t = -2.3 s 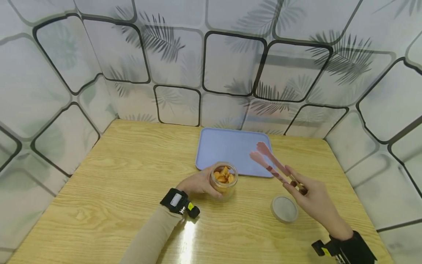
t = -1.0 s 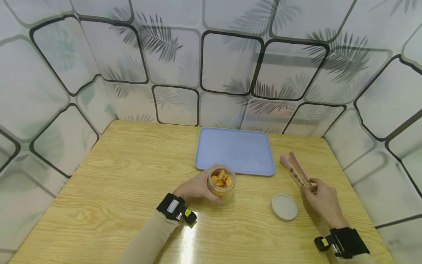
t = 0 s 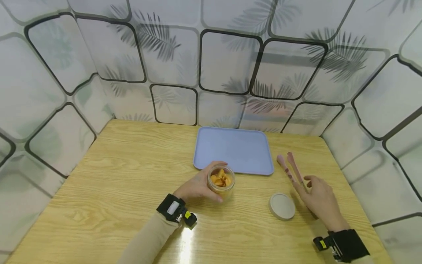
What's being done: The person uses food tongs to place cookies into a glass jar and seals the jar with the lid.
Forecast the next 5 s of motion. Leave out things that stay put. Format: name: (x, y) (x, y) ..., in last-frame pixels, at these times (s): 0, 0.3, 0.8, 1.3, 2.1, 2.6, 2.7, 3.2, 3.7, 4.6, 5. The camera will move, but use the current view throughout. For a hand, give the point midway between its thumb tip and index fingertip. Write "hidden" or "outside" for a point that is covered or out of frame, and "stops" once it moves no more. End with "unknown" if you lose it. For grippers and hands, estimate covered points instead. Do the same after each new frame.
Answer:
round white jar lid: (282, 206) (282, 206) (280, 204) (263, 176) (227, 173) (221, 174) stops
right hand: (297, 181) (276, 193) (271, 199) (259, 173) (220, 170) (212, 174) (212, 175) (213, 180) (215, 181) (212, 171) (212, 178)

